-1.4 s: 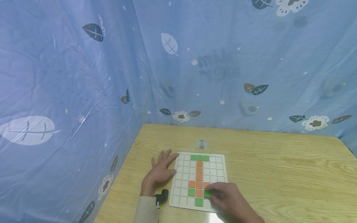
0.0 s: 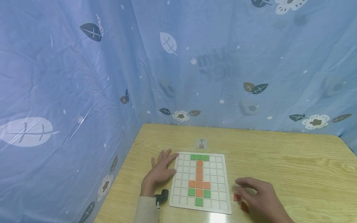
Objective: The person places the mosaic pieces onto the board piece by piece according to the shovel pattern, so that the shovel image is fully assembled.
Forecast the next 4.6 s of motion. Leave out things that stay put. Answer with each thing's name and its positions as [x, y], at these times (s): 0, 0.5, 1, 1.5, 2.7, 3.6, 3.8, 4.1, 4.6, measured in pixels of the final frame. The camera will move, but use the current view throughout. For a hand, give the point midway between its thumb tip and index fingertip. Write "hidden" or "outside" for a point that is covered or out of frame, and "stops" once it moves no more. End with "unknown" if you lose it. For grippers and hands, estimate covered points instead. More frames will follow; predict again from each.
red quarter-circle mosaic tile: [237, 198] [237, 198] [236, 197] hidden [212, 201] [207, 203] stops
right hand: [238, 189] [237, 199] [235, 199] [235, 199] [209, 207] [208, 209] [206, 207] [206, 205] [222, 203]

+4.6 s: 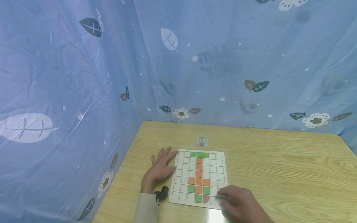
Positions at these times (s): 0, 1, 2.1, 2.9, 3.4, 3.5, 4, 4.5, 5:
red quarter-circle mosaic tile: [243, 203] [240, 203] [235, 199] [237, 198] [222, 189] [218, 189] [197, 191] [191, 197] [191, 196]
right hand: [222, 200] [243, 214] [233, 202] [236, 203] [223, 193] [219, 191] [197, 195] [191, 200] [190, 199]

